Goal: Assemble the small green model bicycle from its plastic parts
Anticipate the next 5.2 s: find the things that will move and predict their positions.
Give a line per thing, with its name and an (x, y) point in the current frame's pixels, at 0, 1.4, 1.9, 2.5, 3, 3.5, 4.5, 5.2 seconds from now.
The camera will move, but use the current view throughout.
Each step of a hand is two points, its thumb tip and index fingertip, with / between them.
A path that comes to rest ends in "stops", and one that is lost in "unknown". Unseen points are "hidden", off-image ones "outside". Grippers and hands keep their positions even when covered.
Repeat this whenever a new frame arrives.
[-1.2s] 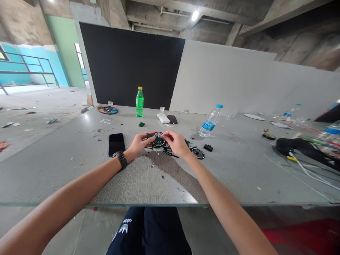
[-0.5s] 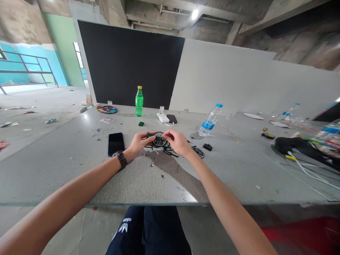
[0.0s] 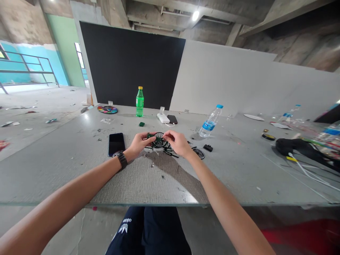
partly built green model bicycle frame with wheel: (157, 140) (155, 139) (155, 140) (156, 141) (156, 141) (155, 142) (151, 137) (149, 137)
left hand: (156, 137)/(157, 133) (155, 136)/(153, 139) (155, 138)/(157, 133) (156, 138)/(157, 133) (158, 140)/(157, 134) (158, 141)/(157, 135) (154, 136)/(152, 130) (151, 135)/(149, 130)
right hand: (163, 136)/(163, 138) (164, 135)/(163, 137) (162, 137)/(161, 139) (164, 136)/(163, 137) (162, 138)/(161, 139) (161, 139)/(159, 140) (165, 137)/(164, 139) (178, 168)/(178, 165)

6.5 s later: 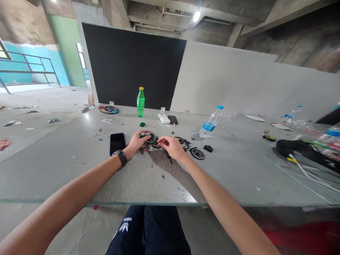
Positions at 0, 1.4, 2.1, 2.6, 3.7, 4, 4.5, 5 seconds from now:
right hand: (158, 144)/(157, 143) (156, 147)/(155, 148) (156, 147)/(156, 148) (158, 145)/(156, 147) (154, 148)/(151, 148) (164, 139)/(162, 139) (163, 152)/(164, 153) (163, 141)/(162, 144)

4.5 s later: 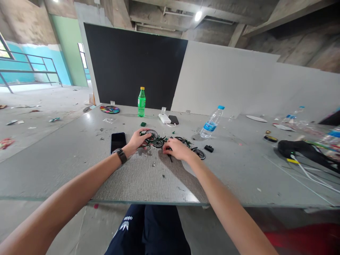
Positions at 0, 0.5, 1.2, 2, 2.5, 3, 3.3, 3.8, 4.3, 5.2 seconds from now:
right hand: (163, 152)/(165, 153) (164, 141)/(163, 143) (163, 145)/(164, 148) (178, 149)/(178, 148) (182, 156)/(180, 154) (184, 152)/(182, 149) (183, 147)/(183, 148) (188, 143)/(187, 145) (192, 151)/(190, 149) (188, 144)/(188, 146)

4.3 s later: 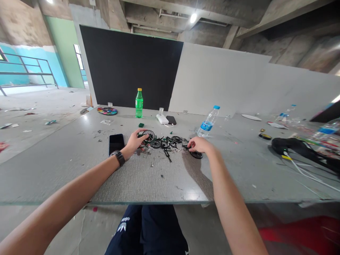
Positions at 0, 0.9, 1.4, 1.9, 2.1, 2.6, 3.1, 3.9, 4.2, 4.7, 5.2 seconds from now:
right hand: (190, 150)/(188, 148) (185, 143)/(186, 146) (184, 144)/(185, 146) (169, 139)/(167, 140) (172, 142)/(171, 142) (172, 144)/(170, 142) (176, 141)/(175, 141) (167, 138)/(164, 137) (160, 142)/(158, 143) stops

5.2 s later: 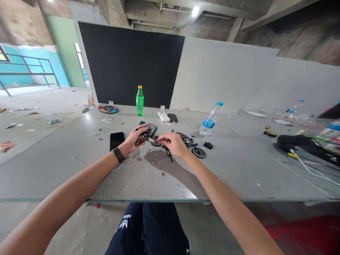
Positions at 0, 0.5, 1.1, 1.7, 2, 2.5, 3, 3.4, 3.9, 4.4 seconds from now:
left hand: (148, 128)/(148, 125) (149, 130)/(150, 125) (150, 131)/(151, 126) (152, 133)/(153, 128) (153, 134)/(154, 129) (155, 135)/(154, 130) (152, 132)/(151, 126) stops
right hand: (158, 140)/(156, 142) (159, 141)/(156, 143) (159, 142)/(156, 143) (159, 143)/(158, 140) (159, 143)/(159, 141) (157, 145)/(156, 146) (159, 139)/(159, 140) (159, 138)/(161, 137) (159, 137)/(161, 136) (159, 139)/(159, 141)

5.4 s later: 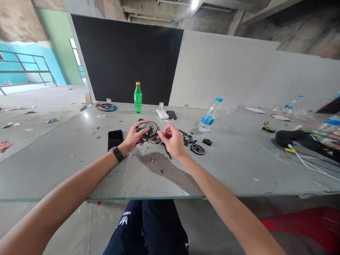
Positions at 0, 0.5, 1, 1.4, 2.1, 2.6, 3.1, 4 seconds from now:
right hand: (158, 132)/(166, 135) (158, 131)/(166, 132) (157, 133)/(157, 140) (155, 140)/(155, 140) (156, 137)/(160, 135) (157, 136)/(160, 135) (154, 138)/(154, 138) (153, 138)/(152, 141)

